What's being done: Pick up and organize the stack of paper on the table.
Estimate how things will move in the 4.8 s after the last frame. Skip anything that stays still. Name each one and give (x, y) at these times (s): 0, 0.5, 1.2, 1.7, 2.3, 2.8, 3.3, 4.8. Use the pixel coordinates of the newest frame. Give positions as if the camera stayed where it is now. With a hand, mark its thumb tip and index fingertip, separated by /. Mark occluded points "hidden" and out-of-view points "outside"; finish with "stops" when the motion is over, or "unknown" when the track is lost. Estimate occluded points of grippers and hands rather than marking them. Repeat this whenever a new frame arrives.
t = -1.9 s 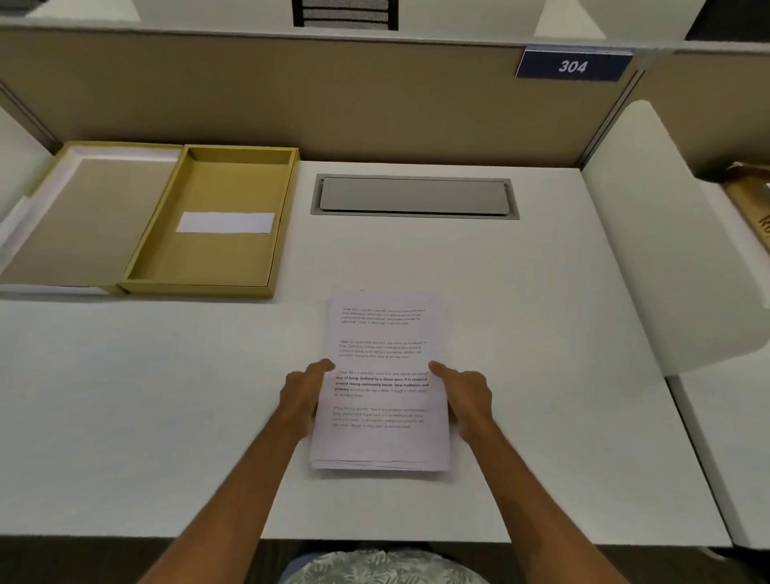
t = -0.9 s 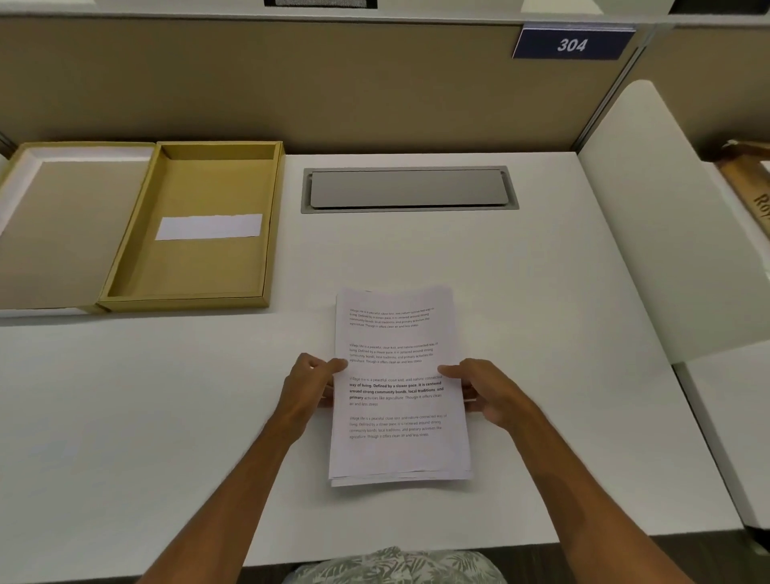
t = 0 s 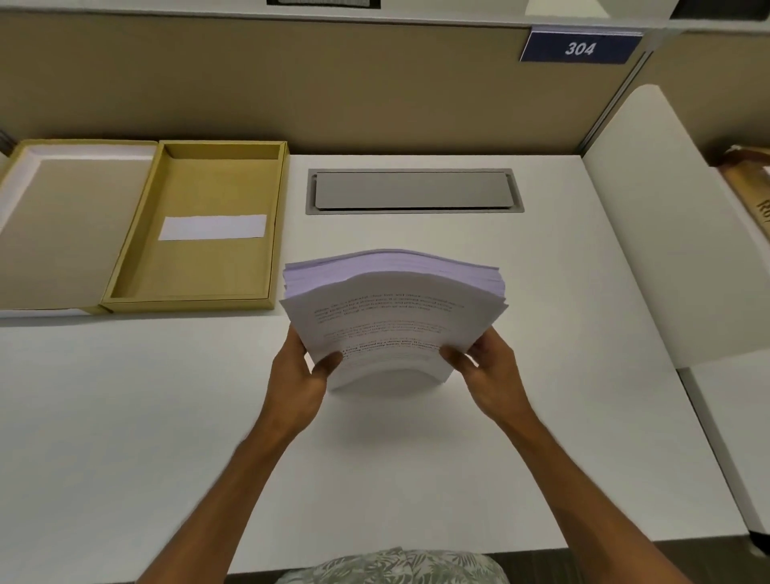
stack of printed white paper: (393, 315) (396, 324) (393, 322) (396, 318) (394, 317) (390, 316) (391, 318) (386, 338)
left hand: (338, 354)/(324, 314) (327, 351)/(320, 321) (318, 280)/(306, 276) (312, 269)/(312, 276) (312, 270)/(312, 278) (317, 329)/(311, 299) (311, 347)/(311, 322) (314, 345)/(316, 327)
right hand: (442, 348)/(451, 314) (448, 351)/(447, 323) (450, 314)/(486, 284) (477, 274)/(473, 272) (471, 271)/(467, 279) (457, 322)/(463, 285) (455, 329)/(462, 296) (447, 339)/(445, 322)

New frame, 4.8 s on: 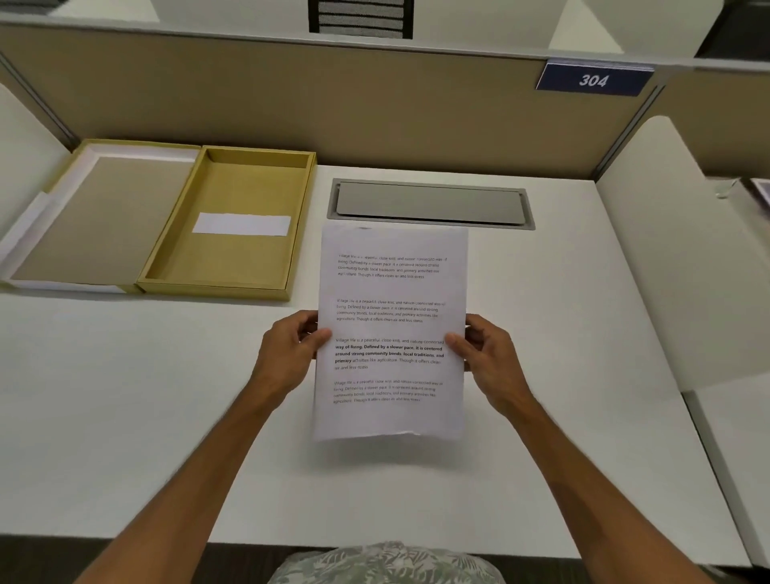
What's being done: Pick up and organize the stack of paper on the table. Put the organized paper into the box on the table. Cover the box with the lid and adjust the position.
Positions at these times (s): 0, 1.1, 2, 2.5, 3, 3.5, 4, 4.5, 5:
stack of printed white paper: (391, 330) (213, 269) (239, 217) (237, 216) (213, 208) (213, 208) (213, 208) hidden hidden
yellow box lid: (105, 218) (105, 218) (105, 218) (105, 218) (105, 218) (97, 216) (136, 165) (225, 206) (244, 221)
left hand: (323, 329)/(327, 314) (152, 249)/(154, 245) (196, 200)/(196, 204) (203, 196)/(192, 198) (94, 254)/(91, 270) (88, 281)/(79, 279) (114, 259)/(89, 244) (171, 307)/(167, 267) (159, 287)/(160, 266)
right hand: (448, 335)/(447, 320) (267, 267)/(270, 261) (275, 210)/(280, 210) (272, 199)/(282, 214) (238, 205)/(250, 216) (218, 219)/(220, 242) (183, 200)/(180, 214) (228, 222)/(253, 233) (275, 265)/(285, 264)

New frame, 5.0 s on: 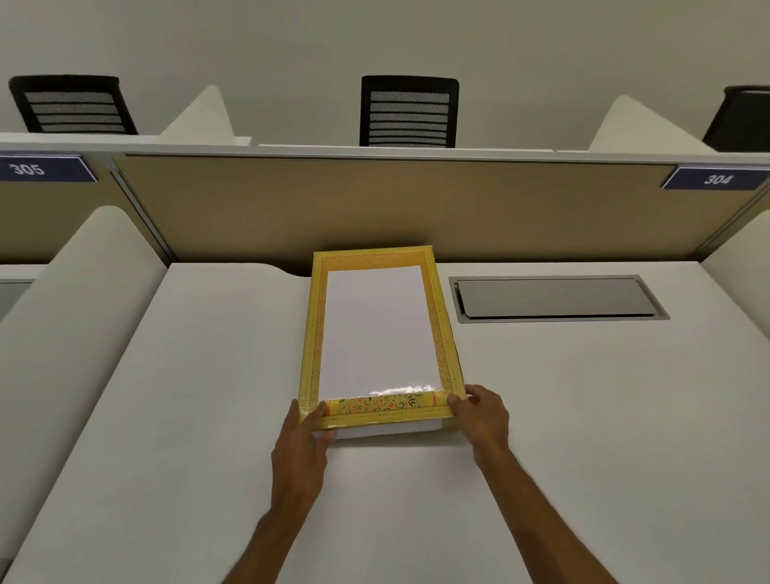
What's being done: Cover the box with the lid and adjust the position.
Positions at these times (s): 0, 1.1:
left hand: (328, 436)/(323, 408) (338, 349)/(318, 324)
right hand: (451, 394)/(454, 389) (425, 331)/(434, 319)

